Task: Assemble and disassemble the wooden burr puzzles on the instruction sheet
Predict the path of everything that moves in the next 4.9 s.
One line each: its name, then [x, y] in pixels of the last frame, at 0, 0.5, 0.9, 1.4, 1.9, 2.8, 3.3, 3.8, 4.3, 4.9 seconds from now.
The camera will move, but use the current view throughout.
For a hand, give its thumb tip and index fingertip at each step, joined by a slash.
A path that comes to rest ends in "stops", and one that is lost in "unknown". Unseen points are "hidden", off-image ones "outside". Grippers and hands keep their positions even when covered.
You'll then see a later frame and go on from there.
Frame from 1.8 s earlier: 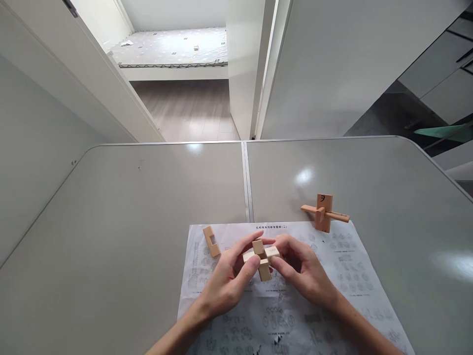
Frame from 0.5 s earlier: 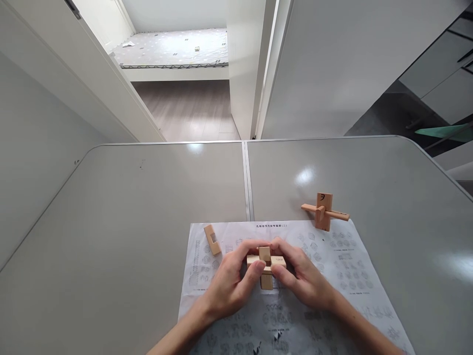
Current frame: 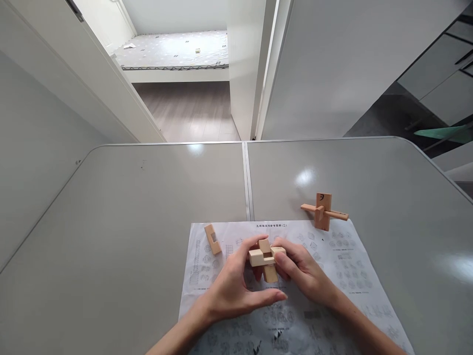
light notched wooden block marked 1: [213, 240] [213, 240] [213, 240] hidden hidden [219, 239] [256, 241] [265, 256] [269, 273] [270, 283]
light notched wooden block marked 2: [268, 264] [267, 270] [262, 260] [244, 238] stops
light notched wooden block marked 3: [267, 257] [269, 252] [271, 248] [269, 247] [269, 247] [267, 246] [273, 243] [264, 254] [262, 258] [261, 260]
left hand: [282, 292]/[268, 240] [282, 288]/[267, 256] [268, 264]/[258, 240] [251, 246]/[241, 225] [255, 253]/[242, 221] [228, 254]/[222, 222] [257, 252]/[249, 216] [267, 270]/[260, 232] [271, 285]/[263, 245] [257, 260]/[261, 256]
right hand: [274, 253]/[279, 270] [277, 252]/[271, 261] [279, 245]/[277, 260] [277, 246]/[277, 261] [276, 247]/[277, 261] [277, 246]/[279, 261] [285, 241]/[281, 255] [274, 257]/[277, 266] [270, 257]/[273, 268] [269, 263]/[272, 274]

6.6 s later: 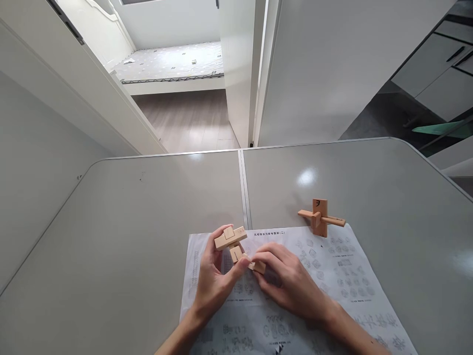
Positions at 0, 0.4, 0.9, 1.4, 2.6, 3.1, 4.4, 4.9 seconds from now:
light notched wooden block marked 1: [234, 248] [228, 244] [249, 262] [250, 265] [260, 276] [260, 282] [276, 239] [290, 224]
light notched wooden block marked 2: [256, 265] [266, 248] [258, 262] [257, 258] [266, 272] [263, 274] [283, 236] [294, 225]
light notched wooden block marked 3: [231, 238] [222, 234] [244, 255] [244, 255] [257, 264] [257, 265] [277, 235] [292, 222]
left hand: [245, 256]/[229, 230] [239, 249]/[221, 226] [264, 279]/[247, 240] [265, 286]/[249, 242] [273, 297]/[263, 249] [276, 305]/[263, 253] [252, 262]/[246, 233] [250, 258]/[253, 247]
right hand: [260, 271]/[252, 268] [273, 250]/[270, 243] [269, 257]/[262, 252] [268, 262]/[260, 262] [268, 267]/[252, 255] [270, 268]/[258, 261] [283, 244]/[279, 276] [291, 230]/[284, 241]

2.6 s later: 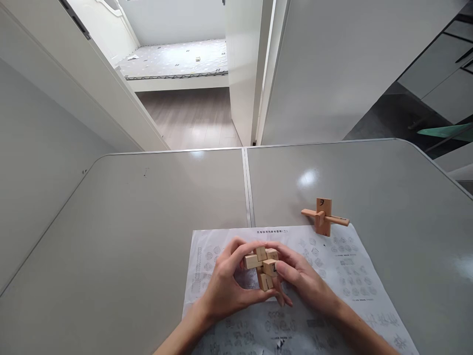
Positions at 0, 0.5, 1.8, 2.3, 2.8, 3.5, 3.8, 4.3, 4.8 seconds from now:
light notched wooden block marked 1: [263, 271] [264, 277] [280, 236] [294, 222] stops
light notched wooden block marked 2: [270, 267] [267, 269] [287, 233] [298, 223] stops
light notched wooden block marked 3: [260, 259] [261, 260] [281, 232] [297, 220] stops
left hand: [276, 292]/[266, 245] [279, 300]/[267, 249] [256, 258]/[250, 229] [253, 254]/[256, 243] [254, 254]/[257, 245] [254, 254]/[259, 246] [254, 254]/[259, 247] stops
right hand: [272, 263]/[254, 251] [274, 263]/[261, 257] [287, 240]/[282, 272] [294, 227]/[287, 238] [288, 233]/[283, 246] [277, 242]/[275, 259] stops

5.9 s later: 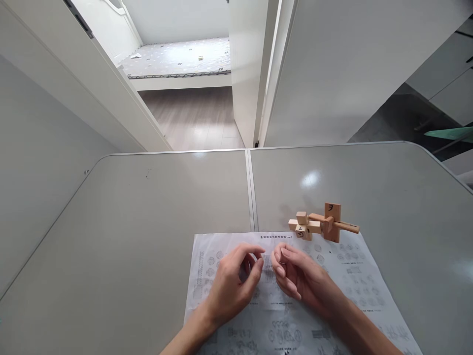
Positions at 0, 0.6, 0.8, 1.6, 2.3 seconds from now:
left hand: [260, 261]/[265, 258] [260, 259]/[264, 258] [260, 259]/[265, 257] [260, 258]/[256, 270] [259, 263]/[237, 278]
right hand: [282, 250]/[281, 266] [282, 249]/[281, 264] [282, 248]/[282, 263] [287, 260]/[302, 275] [283, 297]/[305, 277]

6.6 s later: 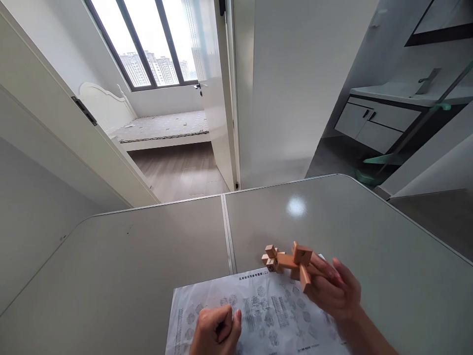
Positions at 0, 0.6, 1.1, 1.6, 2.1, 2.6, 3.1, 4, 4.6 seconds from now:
brown flat-slat wooden cross puzzle: [298, 264] [246, 310] [244, 293] [244, 290] [245, 298] [248, 308] [218, 293] hidden [248, 300]
brown notched wooden slat: hidden [250, 320] [249, 303] [248, 302] [247, 309] [251, 318] [252, 305] [244, 322] [245, 329]
left hand: [234, 309]/[216, 337] [231, 298]/[226, 294] [229, 292]/[223, 293] [228, 291]/[223, 290] [227, 291]/[224, 291] [230, 295]/[228, 295] [204, 283]/[202, 287] unknown
right hand: [331, 258]/[329, 278] [262, 301]/[261, 312] [257, 286]/[249, 281] [256, 290]/[247, 280] [252, 328]/[254, 274] [252, 353]/[247, 285] [251, 337]/[249, 277] outside/[233, 299] [248, 351]/[236, 316]

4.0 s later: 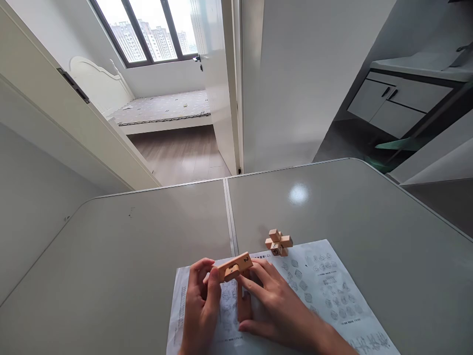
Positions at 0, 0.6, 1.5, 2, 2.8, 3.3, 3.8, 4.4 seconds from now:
brown flat-slat wooden cross puzzle: hidden [249, 282] [250, 284] [246, 281] [246, 279] [245, 293] [238, 299] [236, 297]
right hand: [242, 333]/[232, 280] [248, 330]/[236, 297] [252, 302]/[238, 305] [251, 300]/[266, 317] [250, 298]/[274, 315] [244, 317]/[259, 334] unknown

